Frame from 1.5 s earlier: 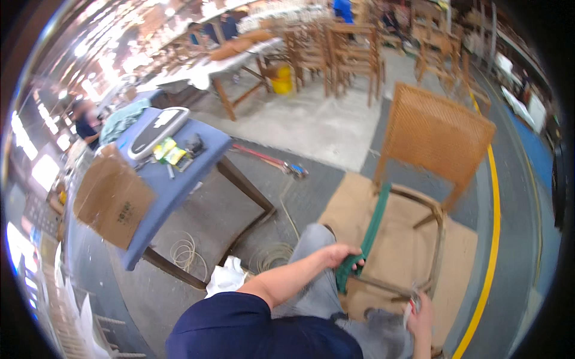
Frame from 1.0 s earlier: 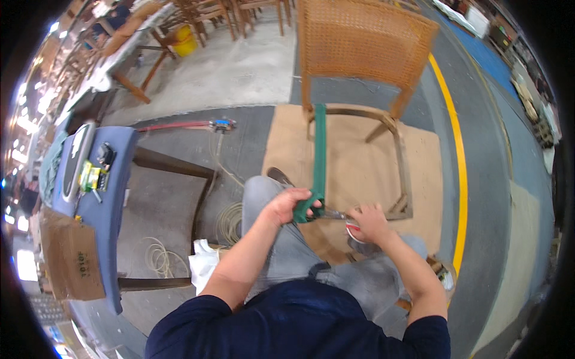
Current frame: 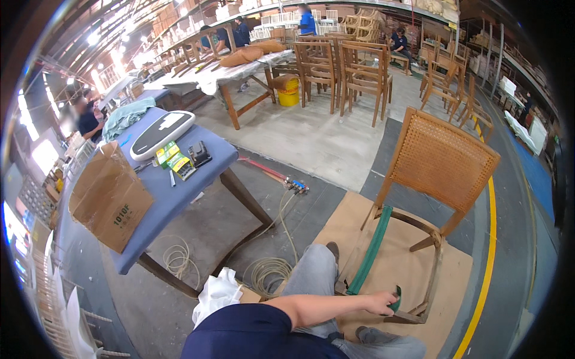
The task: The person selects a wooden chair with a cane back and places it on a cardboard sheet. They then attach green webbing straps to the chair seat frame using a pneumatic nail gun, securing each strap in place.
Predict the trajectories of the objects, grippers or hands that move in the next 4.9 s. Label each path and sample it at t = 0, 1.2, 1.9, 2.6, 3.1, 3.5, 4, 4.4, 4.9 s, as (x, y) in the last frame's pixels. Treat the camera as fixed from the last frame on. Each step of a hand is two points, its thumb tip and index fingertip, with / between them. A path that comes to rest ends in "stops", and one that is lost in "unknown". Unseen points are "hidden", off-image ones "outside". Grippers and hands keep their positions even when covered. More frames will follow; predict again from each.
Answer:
green webbing strap: (395, 301) (375, 314) (383, 309) (392, 315) (388, 317) (390, 317) (404, 296) (410, 287) (409, 294)
left hand: (389, 312)/(393, 303) (375, 320)/(367, 315) (395, 296)/(393, 300) (395, 308)/(393, 311) (392, 310)/(393, 312) (395, 312)/(397, 306) (420, 266)/(418, 267) (431, 245)/(429, 245) (433, 245)/(431, 245)
right hand: outside (435, 312)/(439, 307) (378, 318)/(375, 314) (396, 316)/(395, 317) (397, 319)/(401, 315) (402, 316)/(404, 313) (387, 315)/(398, 304) (401, 313)/(411, 307) (433, 259)/(438, 251)

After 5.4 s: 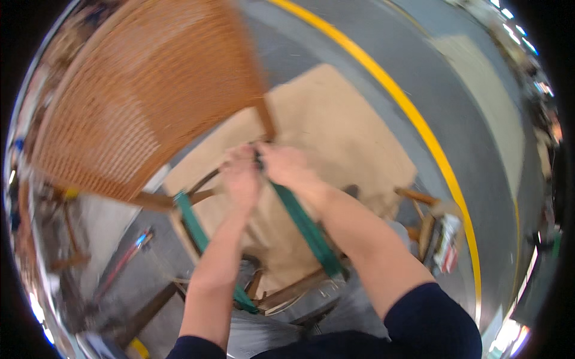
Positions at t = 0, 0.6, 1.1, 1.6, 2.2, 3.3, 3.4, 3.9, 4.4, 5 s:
gray pneumatic nail gun: (442, 238) (443, 230) (454, 214) (278, 151) (279, 146) (277, 148) (276, 149) (278, 148) (338, 161) (432, 226)
green webbing strap: (304, 223) (295, 207) (299, 205) (306, 204) (307, 204) (308, 201) (308, 201) (311, 200) (292, 198) (279, 215)
left hand: (250, 165)/(245, 146) (250, 161)/(246, 141) (255, 164)/(249, 144) (265, 160)/(257, 141) (267, 159)/(259, 140) (273, 158)/(276, 162) (272, 159)/(275, 162) (274, 158)/(277, 162) (292, 196)/(303, 193) (303, 254)/(316, 258)
right hand: (259, 162)/(256, 145) (442, 235)/(449, 231) (447, 216)/(455, 197) (258, 142)/(267, 143) (260, 144)/(268, 145) (255, 147)/(263, 149) (254, 147)/(263, 150) (256, 148)/(264, 150) (314, 156)/(321, 156) (445, 219)/(438, 220)

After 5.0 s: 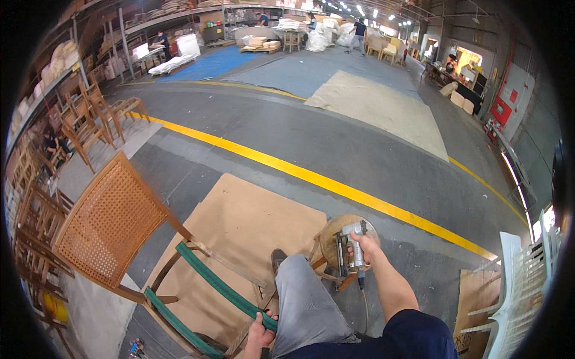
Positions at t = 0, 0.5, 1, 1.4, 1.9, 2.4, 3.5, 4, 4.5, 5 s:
green webbing strap: (225, 289) (223, 286) (218, 280) (236, 279) (223, 280) (214, 275) (216, 274) (216, 287) (211, 290) (208, 262)
left hand: (255, 311)/(267, 311) (255, 311)/(265, 307) (244, 300)/(252, 296) (276, 305)/(286, 304) (250, 304)/(238, 306) (257, 298)/(248, 307) (260, 299)/(249, 309) (244, 305)/(250, 308) (242, 291)/(246, 290) (235, 264)/(241, 264)
right hand: (349, 232)/(350, 237) (353, 249)/(363, 247) (356, 241)/(364, 233) (269, 295)/(275, 297) (270, 312)/(281, 306) (263, 303)/(272, 297) (263, 290)/(255, 290) (263, 295)/(255, 296) (255, 296)/(248, 299) (259, 315)/(266, 319)

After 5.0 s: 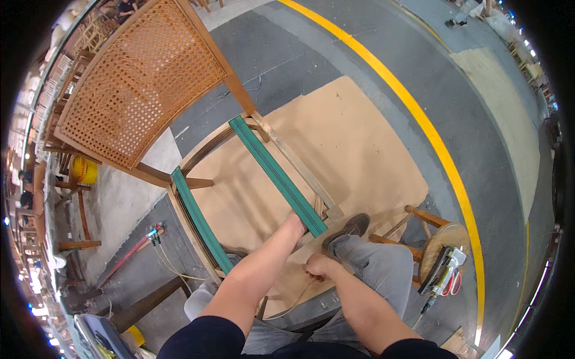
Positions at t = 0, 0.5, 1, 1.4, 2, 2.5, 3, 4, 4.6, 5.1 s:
gray pneumatic nail gun: (445, 271) (445, 269) (450, 265) (377, 245) (347, 240) (351, 246) (402, 269) (346, 237) (340, 241) (441, 266)
green webbing strap: (278, 176) (283, 169) (281, 171) (286, 168) (290, 167) (290, 167) (285, 173) (275, 171) (275, 172) (281, 182)
left hand: (310, 195)/(317, 199) (313, 186)/(325, 187) (308, 185)/(319, 186) (317, 185)/(328, 187) (317, 190)/(327, 187) (326, 197)/(334, 205) (325, 249)/(319, 238) (301, 208)/(315, 211) (301, 209)/(316, 211) (305, 234)/(307, 231)
right hand: (301, 264)/(305, 270) (447, 268)/(455, 266) (449, 263)/(456, 254) (369, 253)/(375, 235) (337, 248)/(343, 239) (341, 256)/(347, 238) (391, 273)/(401, 246) (334, 242)/(338, 216) (332, 250)/(334, 226) (444, 250)/(441, 251)

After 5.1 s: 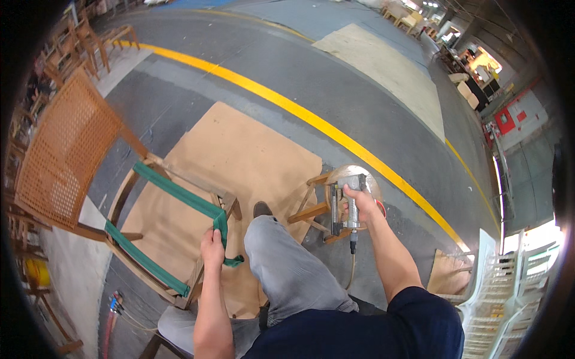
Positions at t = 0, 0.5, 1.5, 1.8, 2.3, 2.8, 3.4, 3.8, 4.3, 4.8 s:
red and white handled scissors: (380, 206) (380, 206) (295, 222) (266, 227) (264, 218) (373, 199) hidden hidden hidden hidden
green webbing strap: (181, 194) (193, 214) (190, 220) stops
green webbing strap: hidden hidden hidden hidden (200, 263) (230, 277) (224, 263) (189, 292) (174, 278) (191, 277)
left hand: (217, 228)/(220, 227) (228, 257)/(228, 253) (211, 248)/(219, 244) (213, 245)/(221, 242) (192, 261)/(194, 253) (222, 271)/(218, 268) (218, 264)/(217, 256) (143, 289)/(143, 283) (166, 275)/(158, 265) (191, 288)/(186, 280)
right hand: (343, 185)/(344, 189) (340, 184)/(354, 190) (301, 227)/(294, 206) (275, 231)/(260, 218) (263, 225)/(261, 209) (371, 204)/(377, 194) (232, 285)/(213, 257) (239, 298)/(241, 298) (250, 266)/(242, 257) (198, 271)/(196, 270)

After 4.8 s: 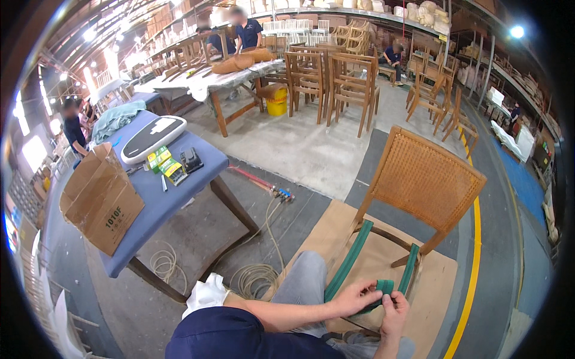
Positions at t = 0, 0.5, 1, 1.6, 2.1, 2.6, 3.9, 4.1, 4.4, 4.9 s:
gray pneumatic nail gun: outside outside outside outside outside outside outside (458, 346) (422, 257) (404, 244)
green webbing strap: (382, 292) (383, 292) (378, 288) (382, 284) (388, 248) (390, 242) (392, 245) (390, 241) (395, 240) (395, 241)
left hand: (379, 294)/(378, 288) (384, 285)/(384, 286) (376, 283)/(378, 284) (383, 278)/(386, 271) (385, 249)/(386, 243) (384, 251)/(390, 238) stops
right hand: (386, 296)/(386, 295) (388, 293)/(388, 291) (384, 290)/(392, 282) (391, 281)/(395, 277) (394, 246)/(395, 246) (391, 239)/(393, 239) outside (459, 345)/(462, 347) (419, 252)/(419, 255) (399, 235)/(399, 242)

